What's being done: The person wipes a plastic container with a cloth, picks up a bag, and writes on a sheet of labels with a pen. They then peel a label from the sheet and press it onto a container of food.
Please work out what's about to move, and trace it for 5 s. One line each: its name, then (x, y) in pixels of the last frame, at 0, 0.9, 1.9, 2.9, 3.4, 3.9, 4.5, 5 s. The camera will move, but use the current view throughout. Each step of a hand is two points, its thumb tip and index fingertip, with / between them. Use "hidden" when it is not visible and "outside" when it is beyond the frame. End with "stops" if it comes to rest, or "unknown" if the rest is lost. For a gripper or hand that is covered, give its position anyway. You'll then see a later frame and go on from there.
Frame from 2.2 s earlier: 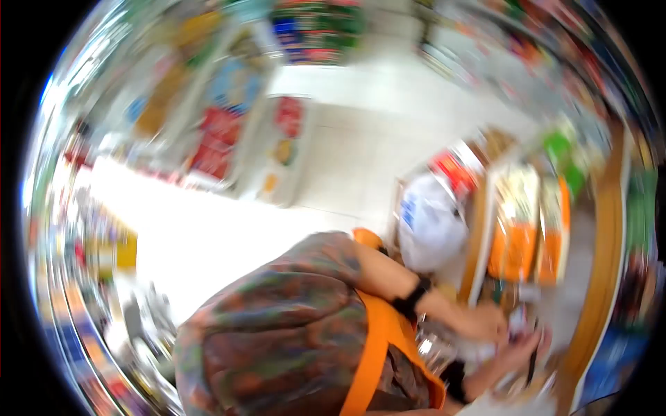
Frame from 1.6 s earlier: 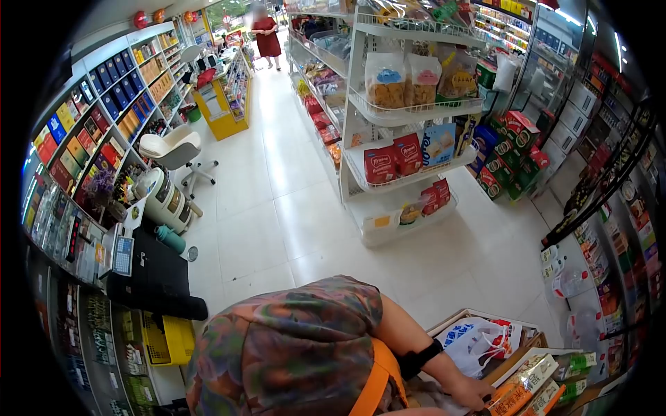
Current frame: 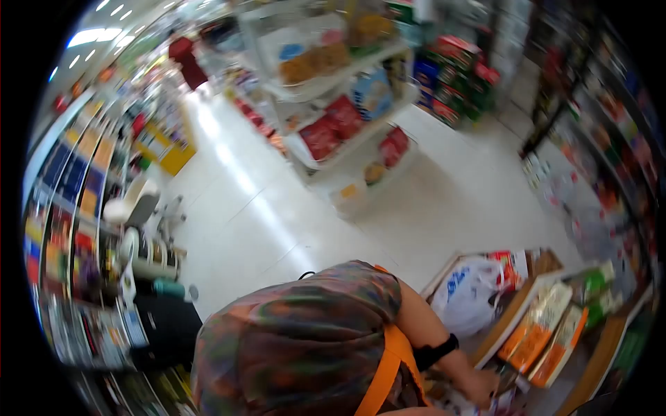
sheet of price labels: (504, 401) (482, 410) (472, 405) (484, 402) stops
left hand: (484, 407)/(482, 401) (492, 403)/(479, 403) (494, 398)/(483, 399) (503, 394)/(486, 394) stops
right hand: (504, 406)/(523, 408) (518, 410)/(519, 411) outside (514, 406)/(511, 403) stops

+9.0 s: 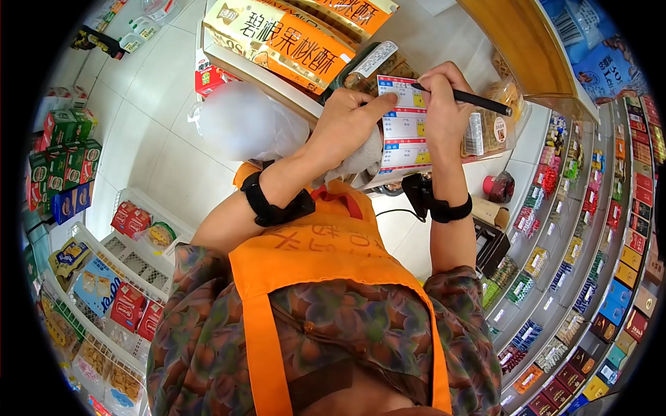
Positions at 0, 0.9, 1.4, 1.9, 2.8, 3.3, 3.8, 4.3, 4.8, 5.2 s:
black pen: (464, 97) (465, 99) (468, 100) (472, 100) (469, 99) (480, 104) (468, 200) (484, 307) (461, 356) (438, 349)
sheet of price labels: (404, 126) (404, 127) (404, 126) (408, 125) (407, 126) (406, 127) (358, 135) (431, 261) (414, 322) (382, 346)
grey cloth: (362, 158) (362, 158) (363, 157) (362, 157) (361, 158) (359, 155) (313, 147) (321, 236) (332, 318) (341, 367)
left hand: (392, 99)/(388, 124) (392, 99)/(385, 125) (392, 99)/(386, 125) (393, 98)/(389, 122) (392, 99)/(387, 123) (384, 97)/(383, 116) (364, 89)/(358, 95) (446, 270)/(433, 252) (427, 330)/(421, 306) (359, 349)/(359, 342)
right hand: (433, 79)/(423, 84) (434, 80)/(424, 86) (434, 80)/(424, 87) (439, 80)/(431, 86) (437, 81)/(427, 86) (436, 80)/(427, 82) (465, 187)/(465, 191) (491, 304)/(488, 303) (472, 354)/(474, 351) (442, 332)/(446, 332)

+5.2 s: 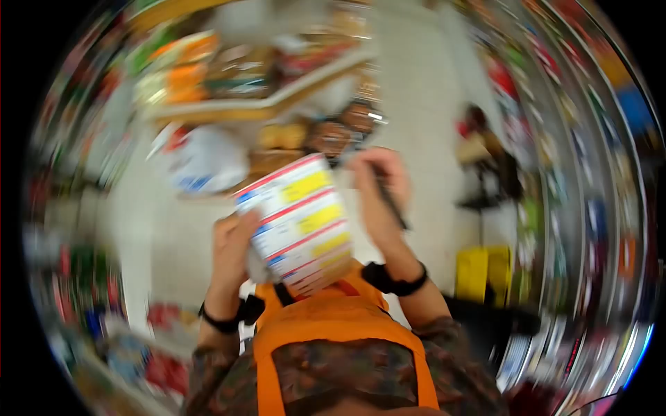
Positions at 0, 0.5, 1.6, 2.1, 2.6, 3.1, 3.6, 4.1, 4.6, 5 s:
black pen: (387, 196) (355, 48) (237, 27) (243, 30) stops
sheet of price labels: (298, 222) (255, 85) (226, 71) stops
grey cloth: (257, 266) (224, 130) (207, 102) stops
left hand: (248, 214)/(262, 222) (222, 81)/(237, 94) (213, 66)/(217, 84) (217, 63)/(223, 78) stops
right hand: (356, 161)/(358, 157) (313, 31)/(313, 35) (217, 31)/(224, 31) (224, 38)/(224, 40) (229, 41)/(228, 45) stops

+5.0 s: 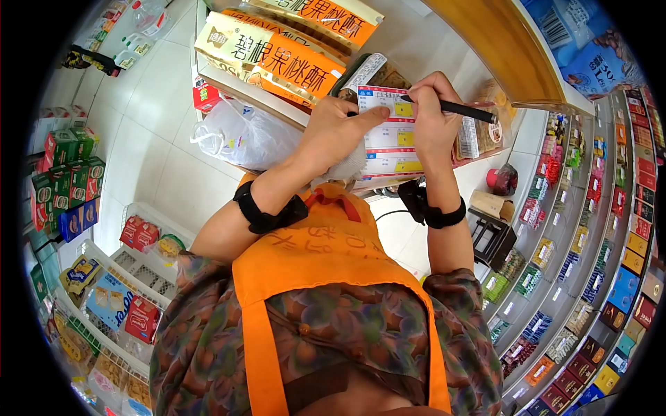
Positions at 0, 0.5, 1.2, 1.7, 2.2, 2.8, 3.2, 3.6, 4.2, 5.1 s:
black pen: (452, 107) (475, 164) (457, 139) (447, 166) (444, 169) (463, 133) (466, 132) stops
sheet of price labels: (389, 135) (345, 120) (290, 128) (333, 162) (329, 166) (350, 238) (365, 242) (375, 243) (382, 244) (388, 242)
clear plastic pastry box with green base: (375, 76) (375, 76) (400, 101) (390, 119) (368, 113) (387, 124) (398, 126) (406, 125) (411, 125) (415, 124)
grey cloth: (349, 164) (281, 156) (236, 161) hidden hidden hidden hidden hidden hidden hidden
black pen cap: (352, 113) (274, 102) (282, 136) (287, 157) (280, 157) (284, 208) (298, 208) (306, 209) (314, 210) (318, 210)
left hand: (386, 114)/(380, 128) (324, 99)/(326, 104) (258, 101)/(277, 104) (314, 162)/(327, 150) (308, 170)/(326, 161) (321, 236)/(332, 229) (334, 237)/(328, 228) (343, 239)/(358, 226) (348, 239)/(371, 230) (355, 238)/(370, 229)
right hand: (420, 89)/(415, 97) (446, 128)/(469, 113) (420, 147)/(441, 104) (412, 174)/(430, 137) (416, 173)/(429, 135) (441, 108)/(442, 100) (447, 107)/(444, 102) (450, 107)/(446, 103) stops

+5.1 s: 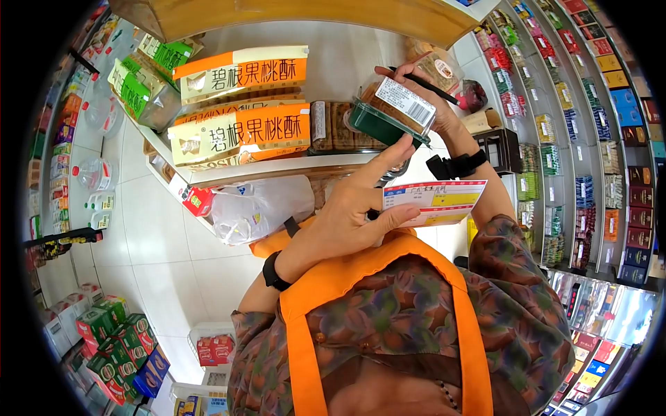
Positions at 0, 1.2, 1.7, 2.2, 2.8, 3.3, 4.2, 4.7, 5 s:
black pen: (426, 85) (458, 132) (449, 94) (451, 82) (410, 82) (408, 83) (409, 82) (415, 78) (409, 80)
sheet of price labels: (434, 201) (371, 146) (396, 116) (390, 119) (384, 124) stops
clear plastic pastry box with green base: (394, 111) (361, 97) stops
grey cloth: hidden hidden (378, 182) (372, 178) (375, 168) stops
black pen cap: (373, 214) (326, 173) (354, 126) (347, 133) (349, 126) stops
left hand: (412, 214)/(416, 202) (360, 152)/(358, 149) (392, 108)/(387, 119) (371, 121)/(365, 130) (366, 110)/(367, 132) (367, 110)/(368, 131) (366, 110)/(368, 130) (366, 108)/(371, 124) (366, 110)/(371, 125)
right hand: (401, 76)/(396, 76) (419, 102)/(417, 89) (413, 83)/(414, 66) (418, 58)/(412, 50) (382, 79)/(380, 87) (379, 80)/(376, 90) (381, 79)/(378, 89) (387, 75)/(383, 84) (382, 79)/(378, 87)

